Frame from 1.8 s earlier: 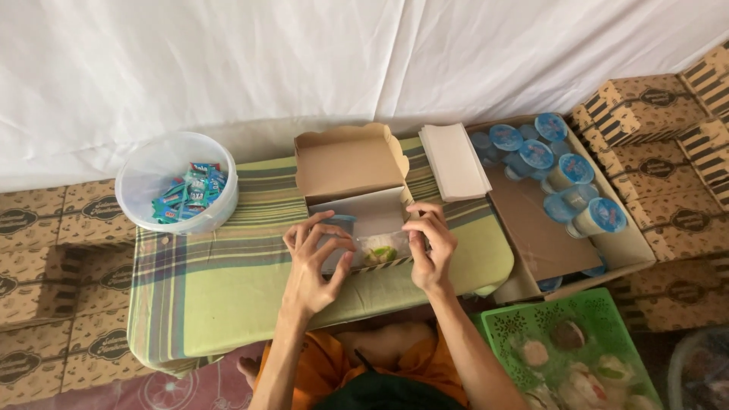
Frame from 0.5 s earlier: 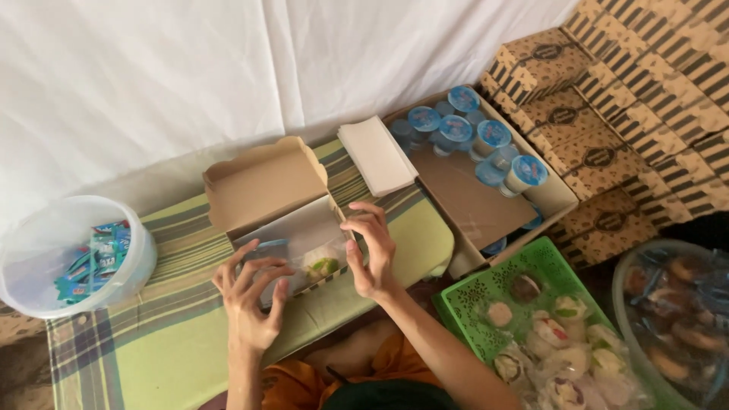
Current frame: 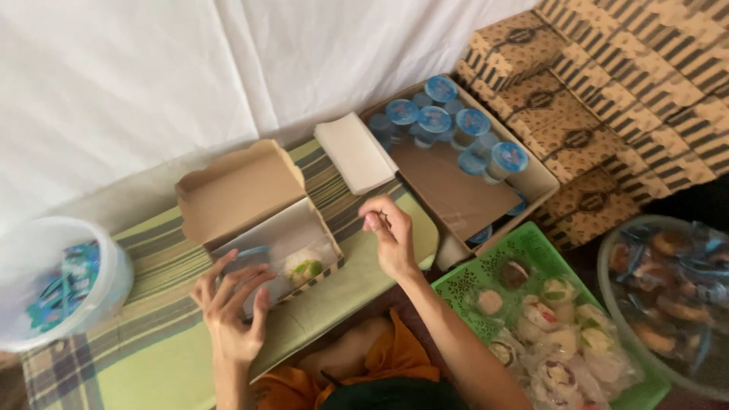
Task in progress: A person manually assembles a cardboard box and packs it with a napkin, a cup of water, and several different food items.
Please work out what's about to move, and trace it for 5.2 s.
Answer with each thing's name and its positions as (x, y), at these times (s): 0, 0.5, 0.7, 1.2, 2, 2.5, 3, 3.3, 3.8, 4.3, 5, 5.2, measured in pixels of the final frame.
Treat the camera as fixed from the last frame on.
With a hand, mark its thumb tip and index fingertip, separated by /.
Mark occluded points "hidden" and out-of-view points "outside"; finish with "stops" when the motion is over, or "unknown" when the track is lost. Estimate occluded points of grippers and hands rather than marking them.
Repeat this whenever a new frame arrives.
Susu Vanila bun packet: (640, 266) (640, 266) (640, 266) (649, 272) (626, 235) (473, 215) (374, 229) (373, 233) (370, 230) (368, 228) (369, 235) (369, 235)
left hand: (268, 291)/(276, 281) (252, 297)/(256, 289) (241, 296)/(245, 287) (245, 296)/(248, 289) (261, 289)/(264, 286) (264, 292)/(271, 286) (265, 296)/(272, 286) (263, 296)/(269, 287) stops
right hand: (366, 216)/(369, 215) (510, 224)/(501, 221) (567, 241)/(564, 237) (617, 244)/(636, 234) (629, 235)/(646, 244) (472, 223)/(482, 203) (377, 219)/(371, 191) (376, 207)/(375, 184) (356, 252)/(341, 219) (352, 251)/(342, 218) (385, 227)/(372, 196) (395, 223)/(384, 197)

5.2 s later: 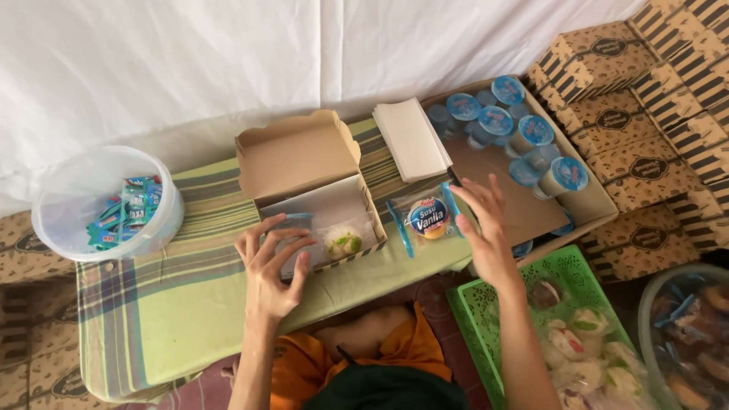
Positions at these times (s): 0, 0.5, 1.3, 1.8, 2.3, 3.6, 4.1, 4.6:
Susu Vanila bun packet: (427, 218) (427, 218) (430, 228) (369, 190) (342, 209) (335, 212) stops
right hand: (456, 212)/(447, 184) (403, 248)/(404, 209) (434, 219)/(440, 198) (393, 177)/(412, 169) (357, 196)/(367, 189) (351, 193)/(337, 180) (352, 198)/(338, 185) (361, 204)/(341, 189)

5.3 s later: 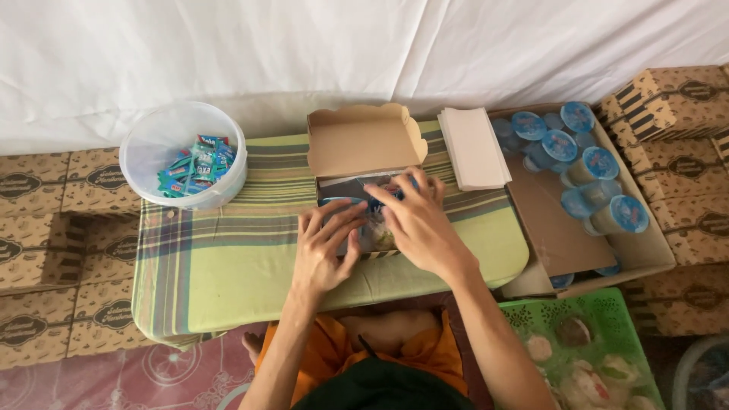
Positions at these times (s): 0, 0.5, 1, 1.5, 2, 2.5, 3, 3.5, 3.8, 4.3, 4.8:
left hand: (356, 230)/(366, 224) (350, 232)/(365, 224) (364, 198)/(362, 195) (385, 203)/(384, 196) (321, 158)/(317, 167) (212, 176)/(204, 152) (186, 171)/(190, 161) (178, 160)/(204, 140) (187, 176)/(182, 156) (188, 192)/(183, 183) (193, 190)/(200, 157)
right hand: (392, 205)/(366, 189) (435, 241)/(420, 216) (424, 238)/(412, 221) (421, 238)/(412, 220) (423, 237)/(413, 221) (464, 216)/(433, 198) (458, 210)/(432, 202) (447, 211)/(431, 208) (439, 220)/(430, 217) (436, 220)/(429, 219) (441, 218)/(434, 216)

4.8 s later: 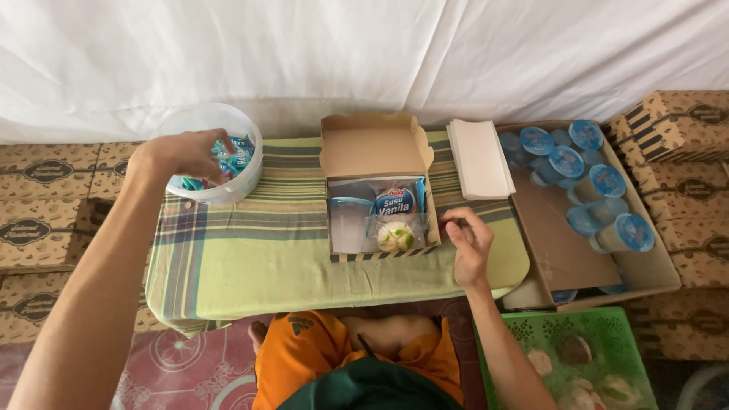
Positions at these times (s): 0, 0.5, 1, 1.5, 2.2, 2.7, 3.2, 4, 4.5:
red Relaxa candy: hidden hidden hidden hidden hidden hidden (388, 179) (400, 192) (402, 198)
left hand: (214, 185)/(223, 155) (221, 162)/(220, 155) (213, 176)/(208, 167) (216, 176)/(210, 169) (213, 179)/(210, 147) (237, 128)/(236, 120) (399, 196)/(392, 183) (397, 196)/(407, 176) (405, 199)/(404, 177)

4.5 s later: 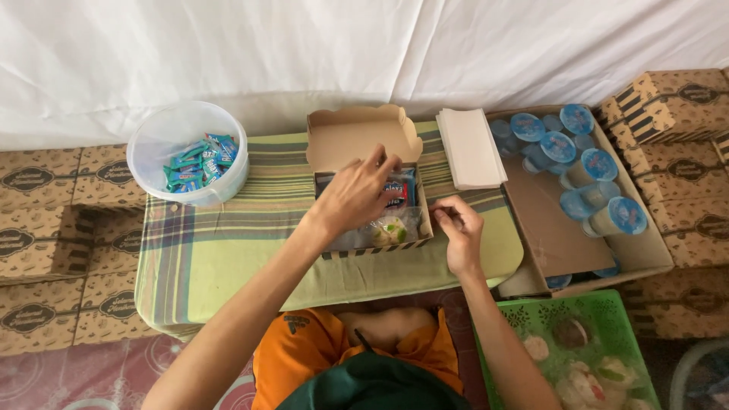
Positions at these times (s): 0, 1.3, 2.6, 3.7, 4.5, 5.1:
left hand: (397, 190)/(395, 168) (352, 185)/(366, 183) (366, 194)/(348, 207) (352, 162)/(340, 163) (345, 177)/(333, 180) (329, 169)/(318, 190)

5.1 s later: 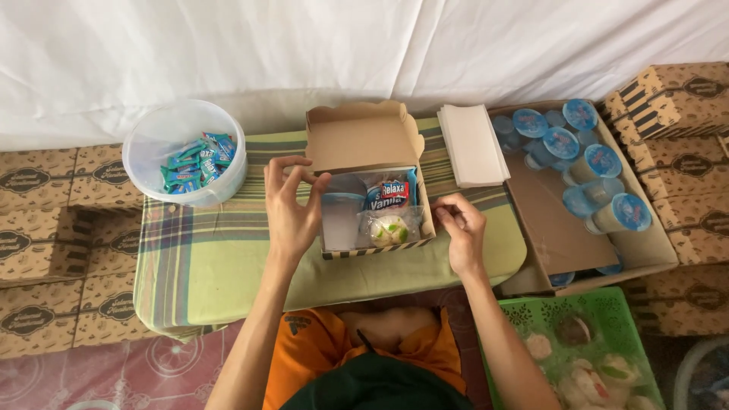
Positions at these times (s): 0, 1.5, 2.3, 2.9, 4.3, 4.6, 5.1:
brown cardboard snack box: (369, 181) (369, 181) (369, 181) (369, 181) (368, 178) (369, 181) (373, 202)
left hand: (328, 172)/(318, 192) (337, 184)/(328, 185) (336, 176)/(329, 189) (356, 182)/(332, 195) (309, 157)/(286, 135) (302, 177)/(286, 145) (302, 190)/(295, 164)

